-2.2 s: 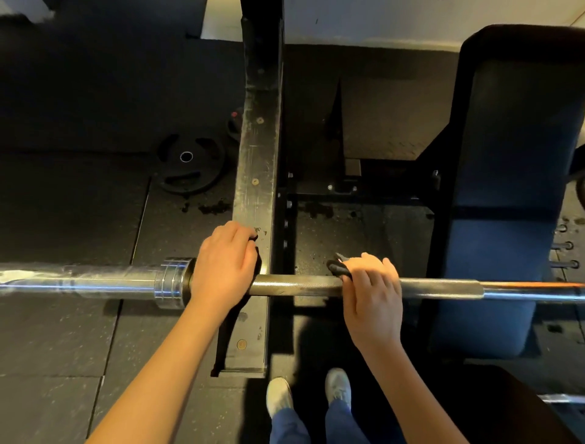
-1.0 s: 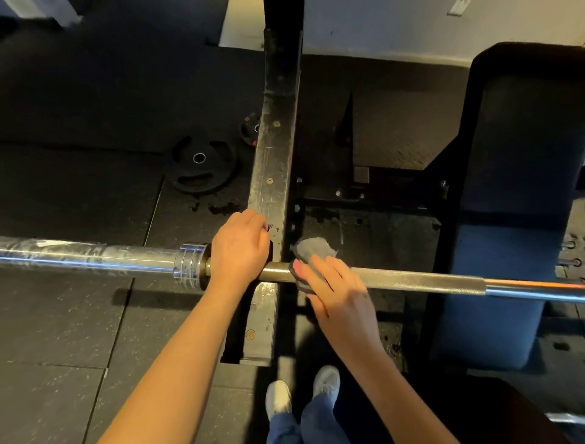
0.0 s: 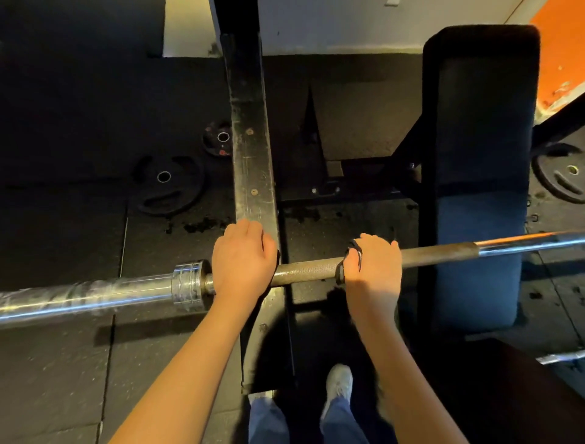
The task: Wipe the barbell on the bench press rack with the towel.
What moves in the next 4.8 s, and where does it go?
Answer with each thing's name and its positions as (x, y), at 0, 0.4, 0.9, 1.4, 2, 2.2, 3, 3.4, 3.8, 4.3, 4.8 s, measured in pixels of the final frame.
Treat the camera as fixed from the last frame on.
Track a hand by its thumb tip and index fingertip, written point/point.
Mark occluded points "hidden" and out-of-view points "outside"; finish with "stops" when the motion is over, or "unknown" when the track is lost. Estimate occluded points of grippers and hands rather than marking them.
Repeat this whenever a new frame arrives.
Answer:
grey and pink towel: (353, 258) (371, 251) (348, 244) (358, 230) (327, 227) (372, 221) (335, 230) (345, 224) (320, 232) (305, 229) (294, 219)
chrome barbell: (297, 272) (297, 263) (299, 253) (295, 243) (294, 236) (299, 239) (288, 246) (275, 246) (271, 242) (255, 245) (246, 237)
left hand: (260, 233)/(258, 245) (256, 212)/(256, 225) (268, 216)/(260, 211) (257, 192)/(256, 208) (252, 179)/(258, 191) (253, 185)/(258, 193) (259, 210)/(254, 188) (230, 203)/(227, 197) (209, 191)/(212, 217) (192, 203)/(196, 230) (185, 197)/(189, 222)
right hand: (355, 249)/(352, 259) (374, 240)/(372, 237) (357, 229)/(353, 236) (347, 230)/(347, 228) (324, 223)/(318, 230) (374, 214)/(368, 216) (325, 222)/(321, 219) (341, 219)/(341, 215) (311, 222)/(309, 219) (291, 223)/(292, 218) (288, 213)/(286, 213)

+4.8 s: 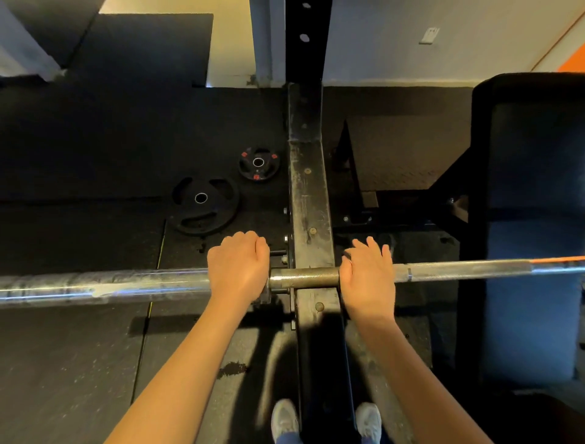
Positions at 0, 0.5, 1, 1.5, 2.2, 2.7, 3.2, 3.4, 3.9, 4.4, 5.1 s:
grey and pink towel: (353, 261) (315, 246) (304, 253) (305, 248) (314, 265) (241, 265) (226, 261) (225, 261) (216, 260) (173, 262) (190, 264)
chrome barbell: (306, 277) (295, 266) (292, 264) (290, 273) (287, 272) (292, 271) (283, 273) (281, 271) (272, 272) (253, 272) (241, 274)
left hand: (252, 236)/(253, 259) (251, 226)/(255, 244) (249, 226)/(254, 244) (256, 246)/(259, 260) (234, 249)/(237, 252) (213, 254)/(214, 256) (198, 261)/(198, 261) (193, 269)/(197, 256) (96, 254)/(100, 267) (94, 261)/(100, 263) (64, 268)/(76, 269)
right hand: (348, 256)/(344, 254) (306, 248)/(308, 243) (300, 252)/(301, 257) (301, 243)/(296, 248) (316, 263)/(314, 265) (237, 277)/(236, 266) (220, 276)/(219, 279) (219, 256)/(221, 256) (211, 253)/(214, 265) (167, 274)/(168, 274) (185, 273)/(194, 267)

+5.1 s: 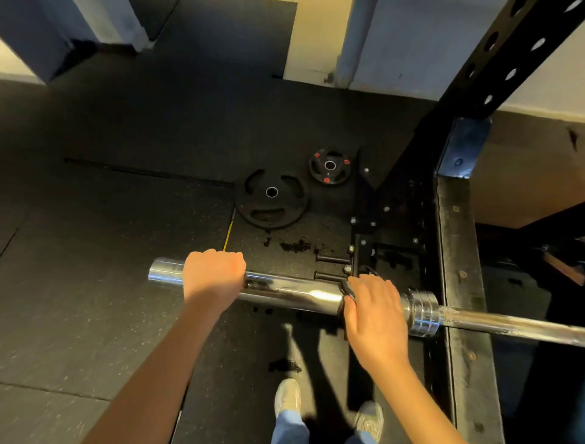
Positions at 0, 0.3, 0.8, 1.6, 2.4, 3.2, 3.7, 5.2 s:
grey and pink towel: (353, 289) (312, 294) (333, 303) (295, 293) (350, 297) (348, 291) (316, 291) (329, 311)
chrome barbell: (411, 312) (409, 311) (412, 313) (388, 310) (396, 311) (398, 314) (391, 314) (395, 343)
left hand: (225, 266)/(231, 267) (228, 262)/(231, 264) (225, 263)/(227, 269) (222, 255)/(228, 273) (228, 254)/(228, 275) (228, 258)/(226, 281) (220, 272)/(224, 270) (234, 287)/(231, 296)
right hand: (354, 299)/(351, 291) (312, 305)/(310, 284) (325, 318)/(330, 288) (298, 288)/(295, 276) (361, 289)/(366, 288) (348, 291)/(346, 289) (319, 289)/(321, 279) (330, 319)/(331, 311)

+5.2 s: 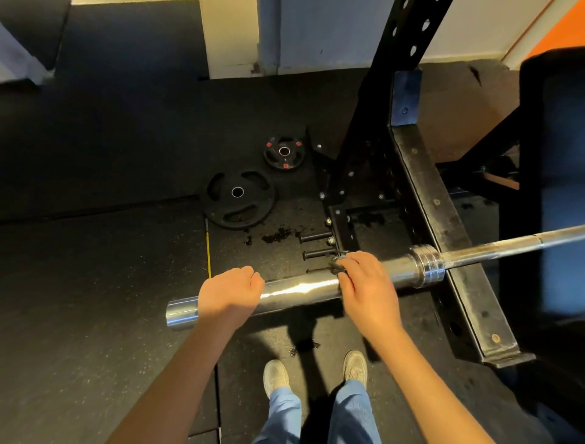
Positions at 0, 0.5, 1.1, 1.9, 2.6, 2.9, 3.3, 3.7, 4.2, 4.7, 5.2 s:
grey and pink towel: (343, 267) (399, 269) (333, 302) (350, 312) (332, 336) (321, 381) (338, 391) (342, 372) (345, 375) (314, 393) (256, 414)
chrome barbell: (407, 271) (406, 289) (413, 302) (416, 318) (424, 336) (423, 350) (427, 365) (429, 361) (422, 378) (412, 393) (402, 399)
left hand: (251, 277)/(251, 286) (218, 339)/(237, 317) (261, 319)/(256, 325) (265, 345)/(250, 320) (266, 391)/(250, 364) (259, 418)/(247, 390) (258, 424)/(248, 398) (268, 395)/(254, 374) (253, 412)/(238, 391) (243, 425)/(233, 394) (231, 432)/(219, 414)
right hand: (347, 273)/(344, 267) (396, 279)/(395, 271) (334, 312)/(328, 298) (346, 311)/(342, 312) (349, 310)/(338, 312) (336, 347)/(319, 333) (342, 365)/(337, 350) (355, 356)/(356, 349) (357, 362)/(353, 349) (302, 385)/(310, 394) (255, 405)/(257, 419)

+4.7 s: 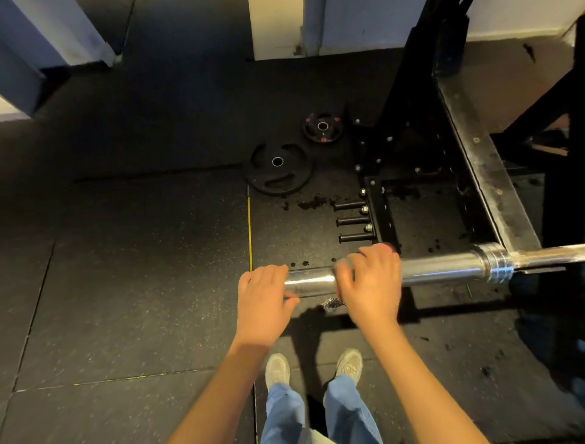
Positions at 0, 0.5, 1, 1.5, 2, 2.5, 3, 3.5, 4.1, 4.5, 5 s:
grey and pink towel: (356, 273) (308, 284) (301, 287) (284, 268) (280, 267) hidden hidden hidden hidden hidden (323, 222)
chrome barbell: (443, 268) (434, 272) (428, 272) (432, 268) (438, 260) (433, 257) (432, 248) (425, 243) (418, 227) (416, 215) (425, 209)
left hand: (297, 294)/(289, 270) (286, 299)/(277, 285) (273, 284)/(277, 265) (286, 266)/(284, 286) (272, 265)/(275, 278) (289, 256)/(290, 273) (306, 250)/(304, 262) (271, 232)/(269, 252) (263, 223)/(263, 241) (279, 224)/(276, 237) (318, 219)/(314, 227)
right hand: (347, 264)/(352, 276) (308, 276)/(309, 288) (312, 275)/(303, 254) (352, 290)/(352, 269) (358, 292)/(354, 273) (357, 295)/(340, 268) (342, 279)/(336, 261) (350, 272)/(336, 250) (345, 267)/(340, 235) (333, 244)/(331, 222) (362, 234)/(364, 217)

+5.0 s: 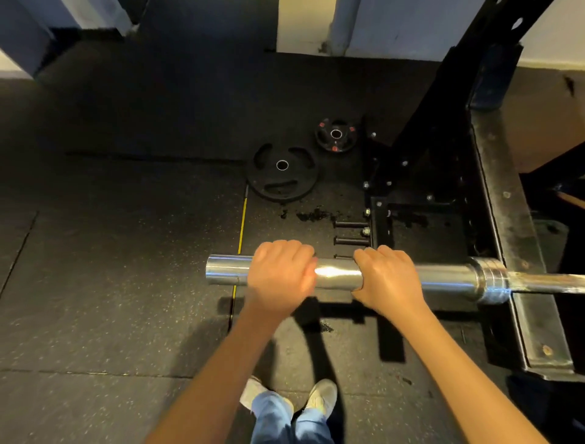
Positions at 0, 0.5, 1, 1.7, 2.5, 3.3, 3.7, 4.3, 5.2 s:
grey and pink towel: (309, 270) (309, 266) (302, 263) (297, 260) (349, 263) (425, 276) (428, 285) (453, 299) (449, 327)
chrome barbell: (434, 278) (438, 273) (438, 270) (428, 270) (434, 281) (460, 299) (467, 304) (474, 321) (492, 349)
left hand: (303, 265)/(297, 273) (308, 255)/(300, 270) (293, 260)/(292, 234) (267, 251)/(264, 264) (299, 277)/(295, 257) (336, 294)/(328, 271) (334, 303)/(325, 276) (332, 312)/(324, 296) (306, 349)/(310, 306)
right hand: (354, 287)/(359, 268) (348, 280)/(354, 258) (339, 291)/(338, 239) (297, 269)/(304, 260) (328, 281)/(338, 265) (398, 298)/(397, 272) (404, 306)/(413, 285) (425, 321)/(437, 293) (411, 331)/(421, 309)

